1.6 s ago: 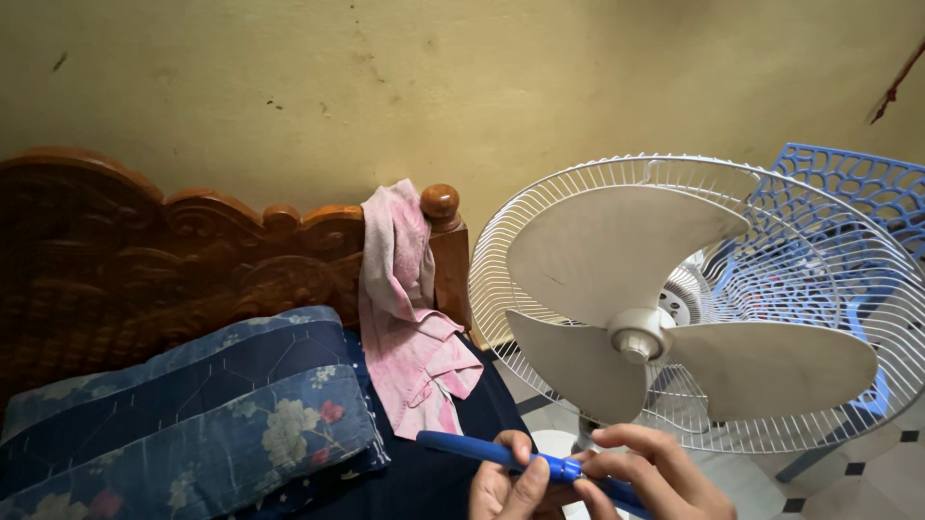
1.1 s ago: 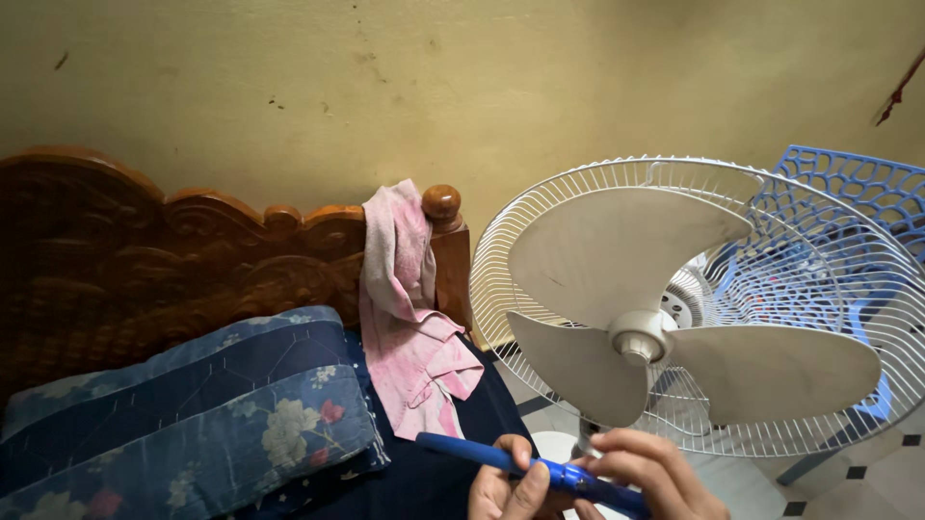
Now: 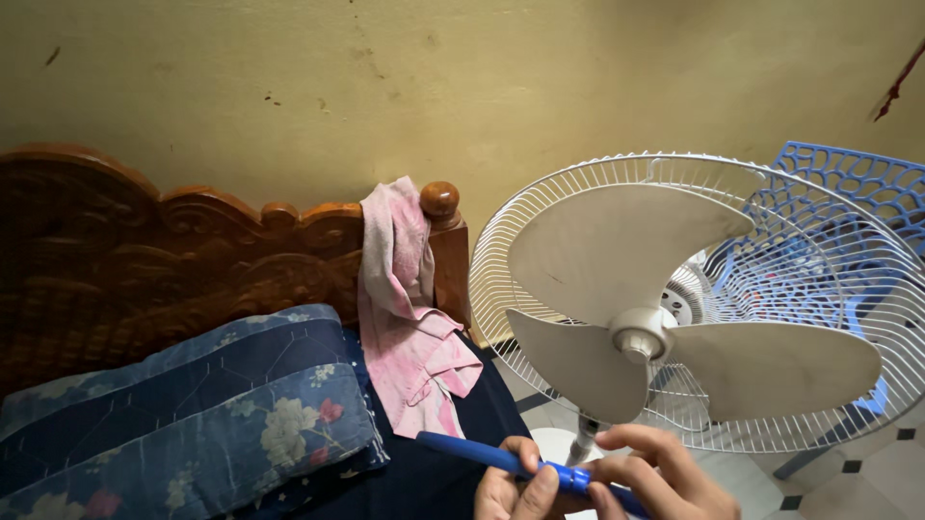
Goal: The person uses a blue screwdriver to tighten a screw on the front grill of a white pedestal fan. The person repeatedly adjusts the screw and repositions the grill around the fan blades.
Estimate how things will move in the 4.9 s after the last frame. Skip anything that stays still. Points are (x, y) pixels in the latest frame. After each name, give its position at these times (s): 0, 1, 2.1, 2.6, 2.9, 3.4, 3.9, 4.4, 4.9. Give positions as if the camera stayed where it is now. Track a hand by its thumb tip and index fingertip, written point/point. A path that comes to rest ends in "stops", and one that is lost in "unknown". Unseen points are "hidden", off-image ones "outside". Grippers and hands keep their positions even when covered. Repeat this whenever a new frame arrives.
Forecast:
left hand: (549, 467)/(532, 455) (545, 471)/(528, 459) (540, 467)/(521, 456) (530, 465)/(513, 454) (542, 472)/(523, 460) (540, 473)/(522, 458) (542, 475)/(520, 463) (546, 474)/(521, 461) (534, 466)/(514, 456)
right hand: (588, 470)/(594, 463) (590, 476)/(602, 470) (578, 476)/(591, 468) (574, 478)/(587, 460) (582, 467)/(596, 464) (585, 479)/(593, 470) (585, 476)/(586, 466) (579, 465)/(592, 458) (569, 478)/(580, 456)

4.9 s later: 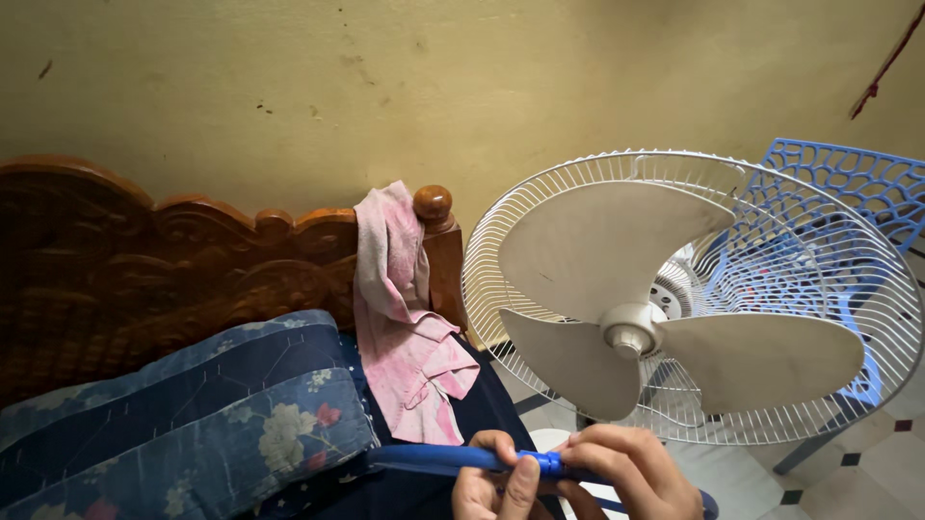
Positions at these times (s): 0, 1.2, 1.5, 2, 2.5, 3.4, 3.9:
blue plastic fan grill rim ring: (545, 464) (557, 475) (557, 471) (558, 474) (562, 494) (574, 509) (564, 513)
left hand: (530, 462)/(509, 453) (549, 478)/(525, 467) (545, 472)/(521, 459) (543, 469)/(521, 460) (545, 485)/(524, 469) (553, 504)/(570, 493) (551, 509)/(558, 497)
right hand: (562, 472)/(572, 451) (579, 472)/(592, 460) (574, 477)/(593, 464) (583, 461)/(597, 457) (583, 499)/(604, 491) (600, 519)/(617, 514) outside/(603, 509)

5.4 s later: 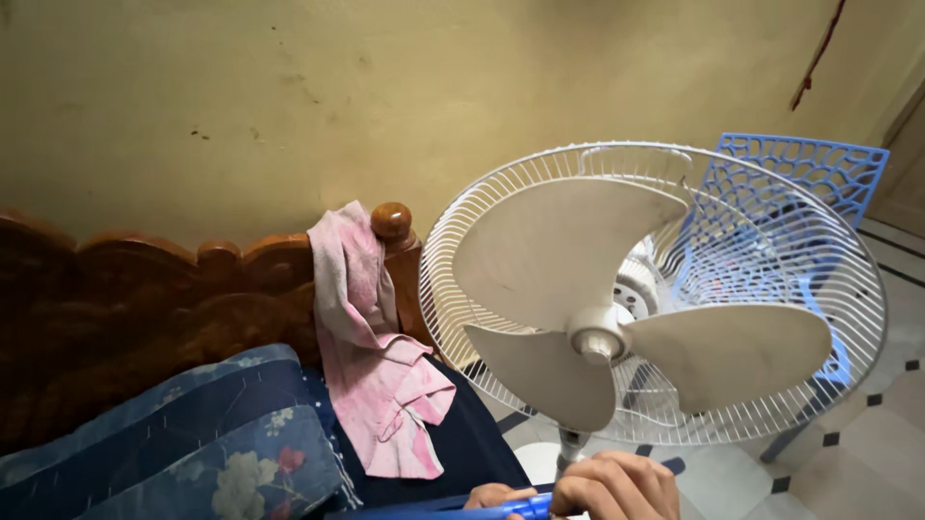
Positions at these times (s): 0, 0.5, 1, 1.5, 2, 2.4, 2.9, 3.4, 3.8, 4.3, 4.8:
blue plastic fan grill rim ring: (528, 507) (524, 472) (556, 416) (658, 247) (656, 135) (620, 136) (615, 135) (600, 149) (605, 152) (595, 157) (595, 165)
right hand: (552, 504)/(568, 499) (543, 453)/(551, 463) (621, 437)/(622, 415) (731, 268)/(742, 242) (733, 150)/(730, 132) (699, 156)/(691, 145) (632, 151)/(655, 111) (621, 137)/(628, 140) (632, 136)/(641, 143) stops

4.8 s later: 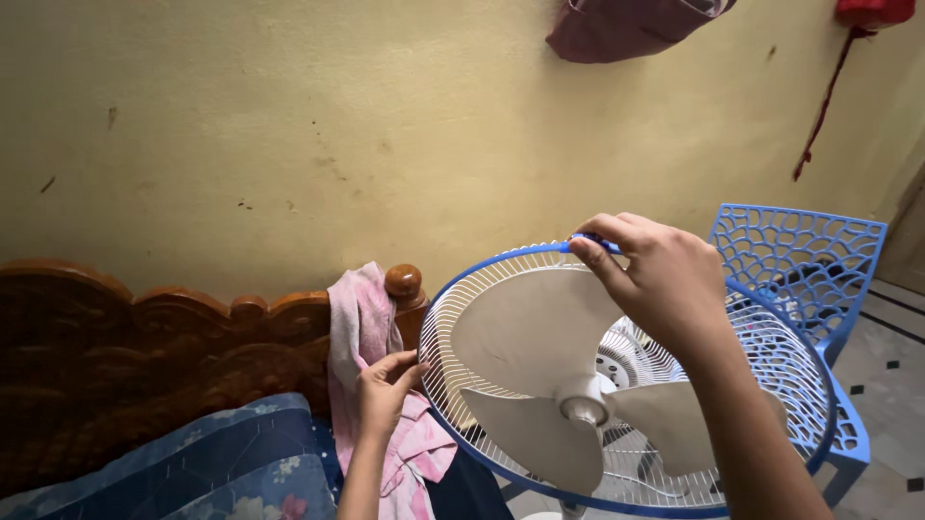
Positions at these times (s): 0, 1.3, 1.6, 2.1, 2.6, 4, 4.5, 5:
left hand: (426, 366)/(422, 352) (506, 470)/(502, 462) (505, 460)/(497, 448) (433, 413)/(428, 394) (427, 396)/(419, 385) (420, 327)/(421, 303) (441, 316)/(436, 299) (525, 276)/(529, 228)

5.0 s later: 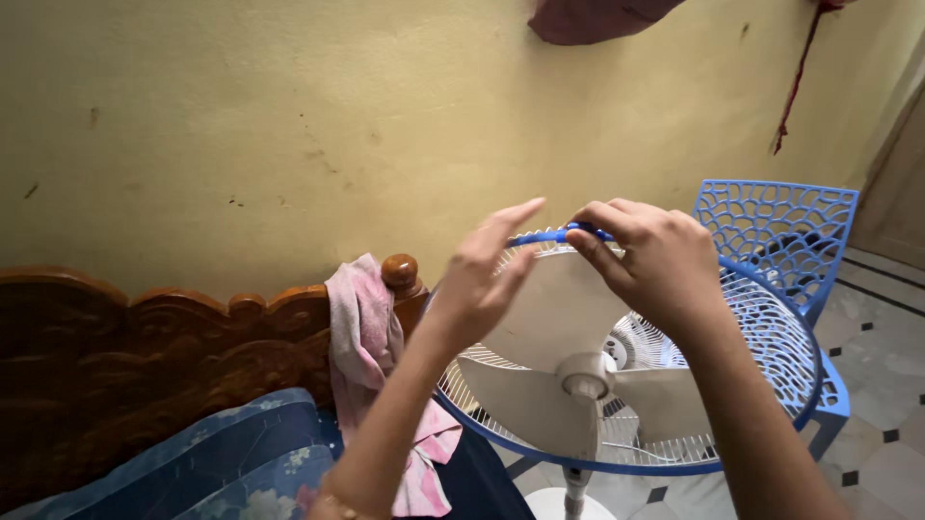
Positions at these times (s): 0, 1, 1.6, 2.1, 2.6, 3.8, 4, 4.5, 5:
blue plastic fan grill rim ring: (561, 235) (561, 233) (550, 233) (544, 233) (544, 233) (543, 232) (539, 233) (543, 231) (549, 233)
left hand: (529, 255)/(531, 207) (545, 228)/(548, 220) (548, 228)/(549, 218) (549, 228)/(550, 217) (544, 227)/(546, 216) stops
right hand: (568, 233)/(583, 231) (788, 335)/(779, 312) (796, 427)/(795, 409) (718, 471)/(718, 456) (674, 475)/(676, 478) (732, 475)/(731, 465) (746, 468)/(742, 456) (757, 460)/(757, 455) (811, 399)/(811, 382)

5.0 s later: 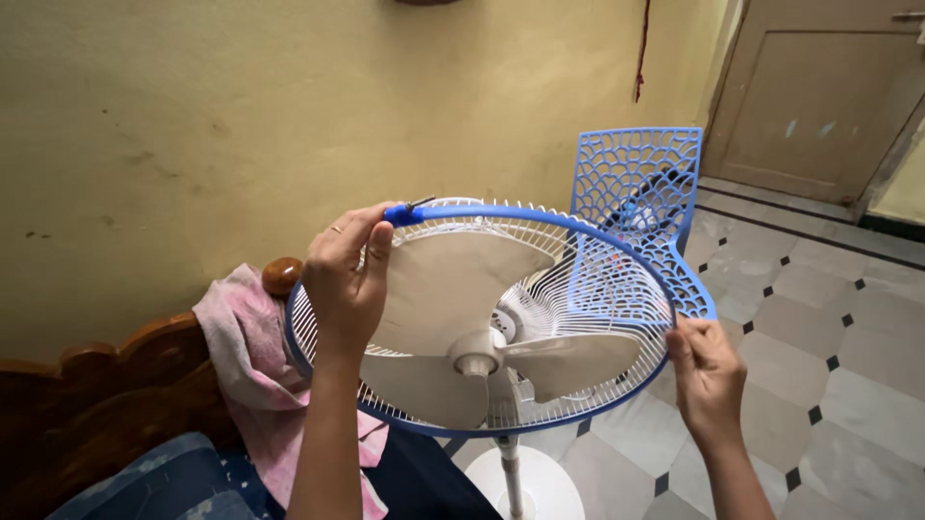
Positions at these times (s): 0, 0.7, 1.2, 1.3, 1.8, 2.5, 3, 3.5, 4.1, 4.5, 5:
blue plastic fan grill rim ring: (409, 215) (401, 215) (394, 213) (397, 214) (390, 217) (407, 202) (398, 193) (412, 190) (413, 198) (411, 201) (433, 191)
left hand: (387, 220)/(391, 205) (393, 224)/(387, 208) (388, 225)/(394, 191) (391, 225)/(393, 189) (358, 230)/(344, 193) (293, 341)/(285, 324) (309, 357)/(303, 342) (317, 372)/(310, 359) (308, 380)/(298, 369) (329, 389)/(319, 382) (354, 389)/(348, 386)
right hand: (670, 332)/(670, 315) (586, 235)/(571, 206) (448, 210)/(438, 199) (427, 211)/(426, 206) (406, 224)/(411, 205) (409, 216)/(418, 197) (393, 211)/(408, 190) (416, 212)/(430, 193) (413, 220)/(425, 197) (403, 223)/(417, 201) (429, 214)/(441, 193)

